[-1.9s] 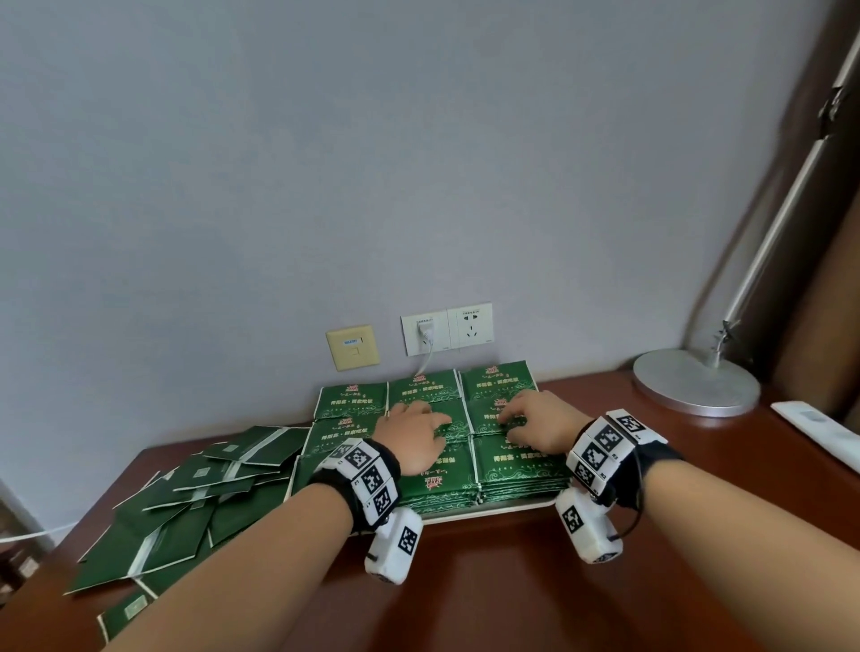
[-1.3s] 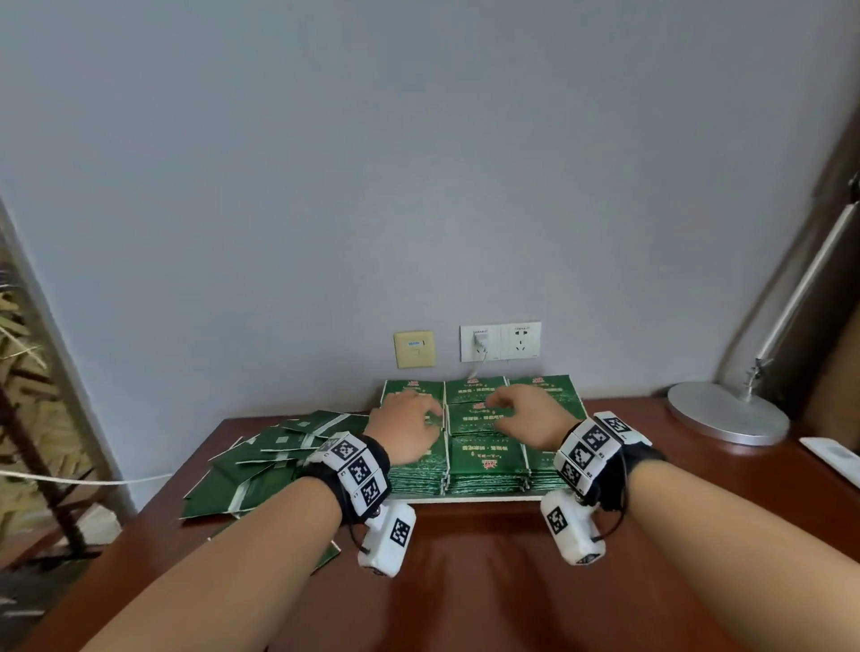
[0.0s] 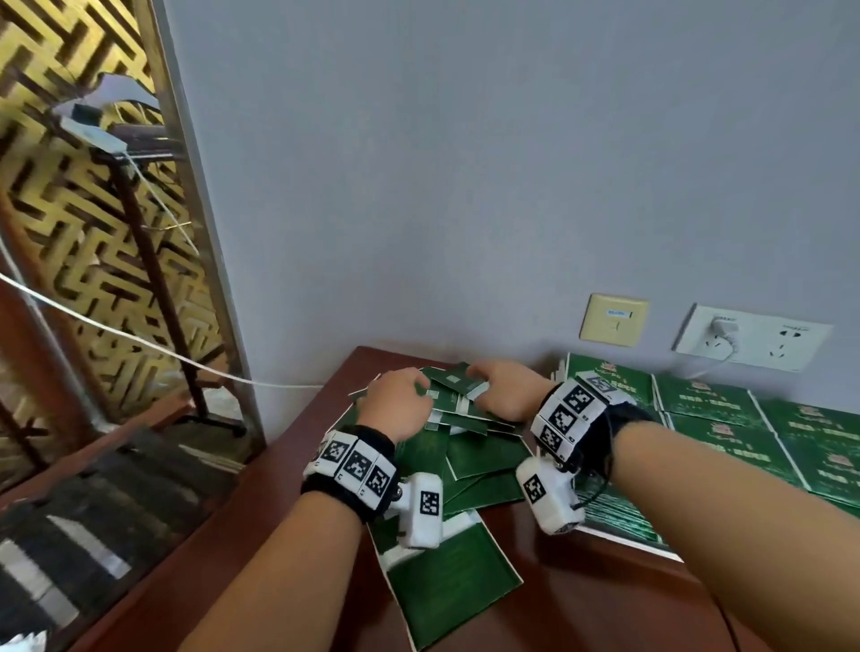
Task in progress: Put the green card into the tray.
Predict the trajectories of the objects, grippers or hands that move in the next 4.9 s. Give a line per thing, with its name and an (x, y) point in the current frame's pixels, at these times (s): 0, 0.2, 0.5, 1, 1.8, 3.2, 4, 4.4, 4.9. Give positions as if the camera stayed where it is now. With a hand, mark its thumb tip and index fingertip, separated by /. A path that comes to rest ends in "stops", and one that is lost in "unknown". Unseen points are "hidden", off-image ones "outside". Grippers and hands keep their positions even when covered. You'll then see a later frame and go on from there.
green card: hidden hidden hidden hidden (439, 374) outside outside outside (559, 649)
green card: hidden hidden hidden (473, 424) (447, 443) outside outside outside outside
left hand: (426, 398)/(431, 385) (424, 395)/(429, 395) (430, 401)/(436, 400) (431, 392)/(429, 397) (417, 392)/(415, 378) (494, 585)/(507, 573) (524, 648)/(535, 621) outside/(505, 594) (528, 633)/(538, 581)
right hand: (481, 398)/(470, 370) (477, 391)/(461, 370) (467, 411)/(450, 394) (444, 423)/(435, 403) (466, 417)/(457, 409) (716, 645)/(715, 627) outside/(687, 628) outside/(682, 615) outside/(740, 603)

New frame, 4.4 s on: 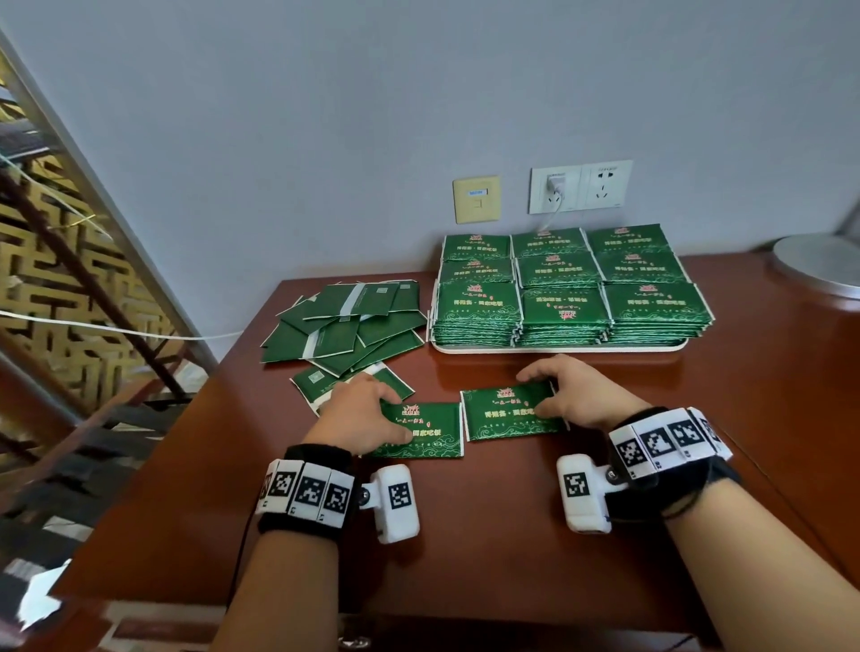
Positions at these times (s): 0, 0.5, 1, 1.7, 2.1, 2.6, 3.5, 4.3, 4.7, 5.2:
green card: (418, 430) (423, 408) (462, 296) (475, 267) stops
green card: (512, 411) (526, 391) (566, 310) (565, 295) (563, 301) stops
green card: (331, 383) (331, 383) (331, 383) (331, 383) (331, 383) (331, 383) (331, 383) (354, 399) (357, 402) (362, 357)
left hand: (413, 437)/(400, 399) (405, 407)/(405, 374) (442, 292)/(433, 264) (470, 258)/(460, 241) (478, 270)/(471, 255) (480, 275)/(478, 263) (330, 351)/(329, 339) (330, 372)/(326, 359) (334, 366)/(332, 357) (319, 324)/(321, 316)
right hand: (536, 413)/(517, 378) (553, 387)/(535, 351) (592, 302)/(586, 275) (590, 281)/(579, 259) (588, 285)/(574, 270) (567, 291)/(559, 282) (392, 348)/(384, 342) (379, 374)/(375, 356) (376, 384)/(366, 360) (386, 336)/(376, 327)

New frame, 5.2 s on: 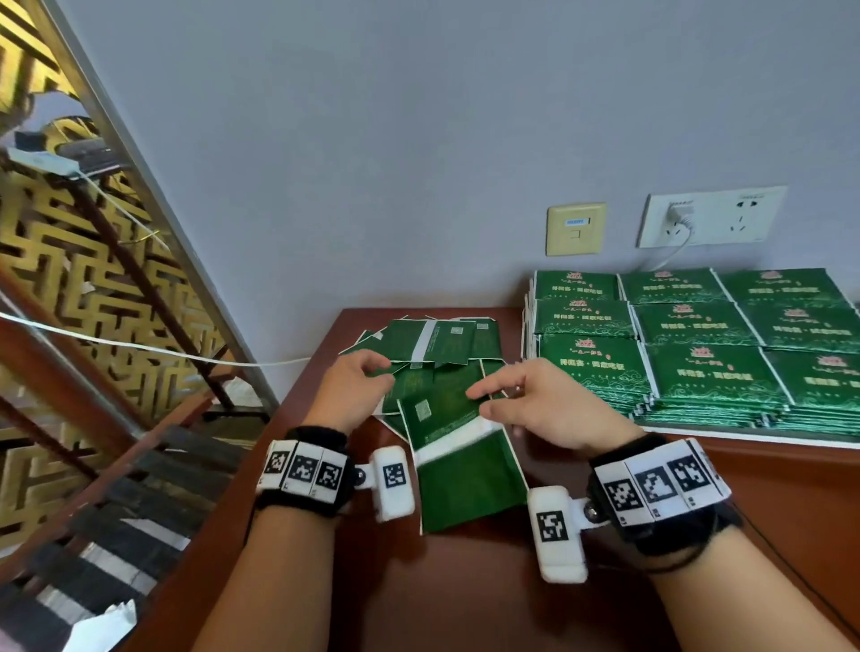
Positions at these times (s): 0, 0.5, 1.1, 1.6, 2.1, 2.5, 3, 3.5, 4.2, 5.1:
green card: (457, 444) (468, 425) (469, 427) (507, 449) (579, 527) (618, 538) (605, 557) (613, 547) (745, 338) (696, 304)
green card: (423, 341) (423, 341) (420, 337) (396, 400) (438, 467) (471, 505) (477, 500) (483, 499) (564, 332) (584, 298)
left hand: (392, 378)/(393, 368) (401, 367)/(403, 356) (393, 362)/(395, 358) (353, 409)/(351, 396) (388, 453)/(406, 431) (442, 488)/(452, 486) (468, 508)/(445, 469) (467, 525)/(449, 482) (534, 326)/(532, 288) (563, 297)/(560, 281)
right hand: (481, 410)/(468, 397) (486, 397)/(478, 389) (487, 395)/(476, 393) (527, 416)/(512, 380) (619, 472)/(598, 440) (674, 497)/(670, 492) (630, 559)/(629, 508) (646, 562)/(645, 509) (785, 327)/(780, 303) (731, 305)/(714, 282)

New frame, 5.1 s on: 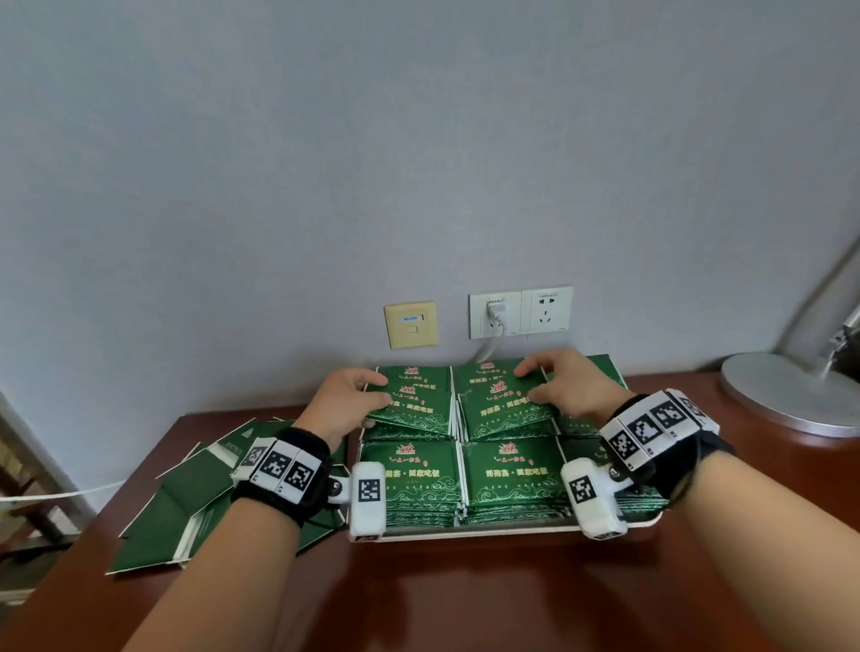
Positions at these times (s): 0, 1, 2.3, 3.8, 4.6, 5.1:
green card: (504, 401) (494, 374) stops
green card: (410, 399) (411, 378) stops
green card: hidden hidden (182, 483) (209, 465) (223, 462) (208, 481)
green card: hidden hidden (250, 462) (249, 456) (278, 483) (255, 518)
left hand: (389, 400)/(389, 383) (389, 373)/(388, 356) (166, 547)/(175, 505) (192, 508)/(207, 483) (218, 498)/(195, 495) (179, 497)/(171, 490)
right hand: (531, 400)/(517, 379) (521, 370)/(513, 351) (256, 500)/(257, 458) (266, 463)/(238, 449) (280, 456)/(246, 460) (250, 484)/(235, 479)

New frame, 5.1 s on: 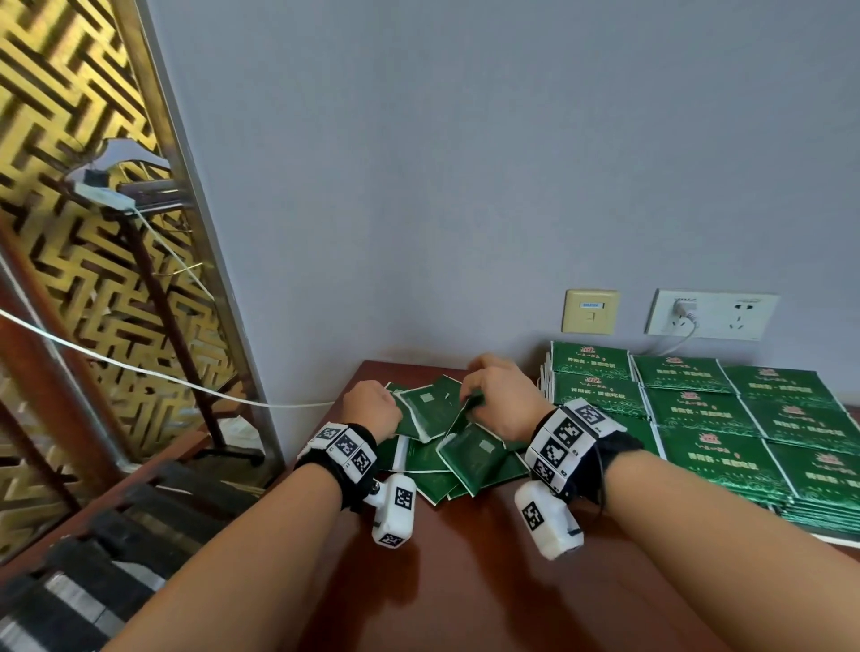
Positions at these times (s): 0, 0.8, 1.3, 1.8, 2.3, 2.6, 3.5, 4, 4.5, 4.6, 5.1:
green card: (425, 409) (445, 551) (452, 560) (453, 552) (577, 459) (670, 406) (694, 400) (699, 409) stops
green card: (473, 444) (555, 556) (568, 592) (581, 580) (706, 482) (844, 426) (812, 415) (800, 426) (790, 421) stops
left hand: (397, 417)/(397, 410) (437, 535)/(440, 517) (452, 568)/(425, 521) (437, 568)/(422, 524) (567, 454)/(565, 417) (647, 390)/(659, 377) (707, 403)/(681, 376) (742, 431)/(734, 412) (746, 429)/(732, 404) (742, 427)/(728, 400) (581, 426)/(574, 401)
right hand: (470, 415)/(458, 409) (548, 509)/(536, 501) (553, 587)/(563, 542) (595, 599)/(598, 547) (767, 487)/(710, 443) outside outside (843, 436)/(845, 412) (842, 417)/(841, 399) (840, 414)/(838, 392) (674, 408)/(664, 372)

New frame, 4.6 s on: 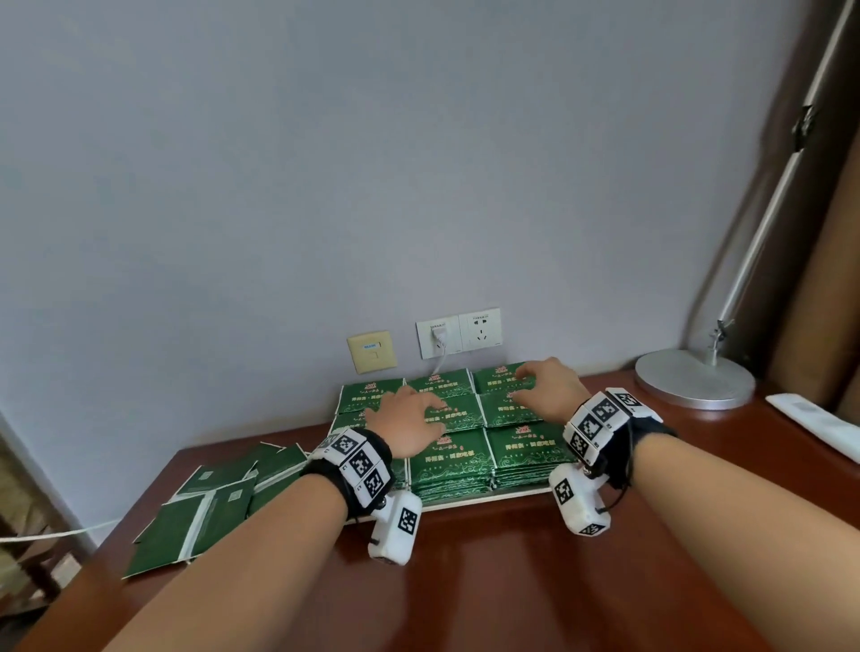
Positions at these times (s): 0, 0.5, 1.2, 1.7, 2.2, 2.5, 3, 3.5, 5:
green card: (192, 527) (192, 527) (192, 527) (197, 526) (160, 566) (161, 569) (142, 587) (130, 592) (342, 611)
green card: hidden hidden (255, 493) (255, 493) (244, 523) (254, 517) (242, 550) (236, 577) (437, 640)
left hand: (446, 425)/(445, 405) (315, 464)/(318, 442) (161, 546)/(162, 523) (167, 554)/(180, 525) (134, 574)/(127, 572) (138, 587)/(128, 545) (114, 613)/(105, 571) (88, 603)/(100, 568) (343, 620)/(329, 592)
right hand: (511, 395)/(515, 378) (377, 428)/(378, 399) (236, 507)/(238, 476) (241, 536)/(243, 511) (226, 522)/(226, 503) (255, 492)/(239, 476) (228, 550)/(247, 499) (250, 536)/(248, 499) (417, 627)/(429, 584)

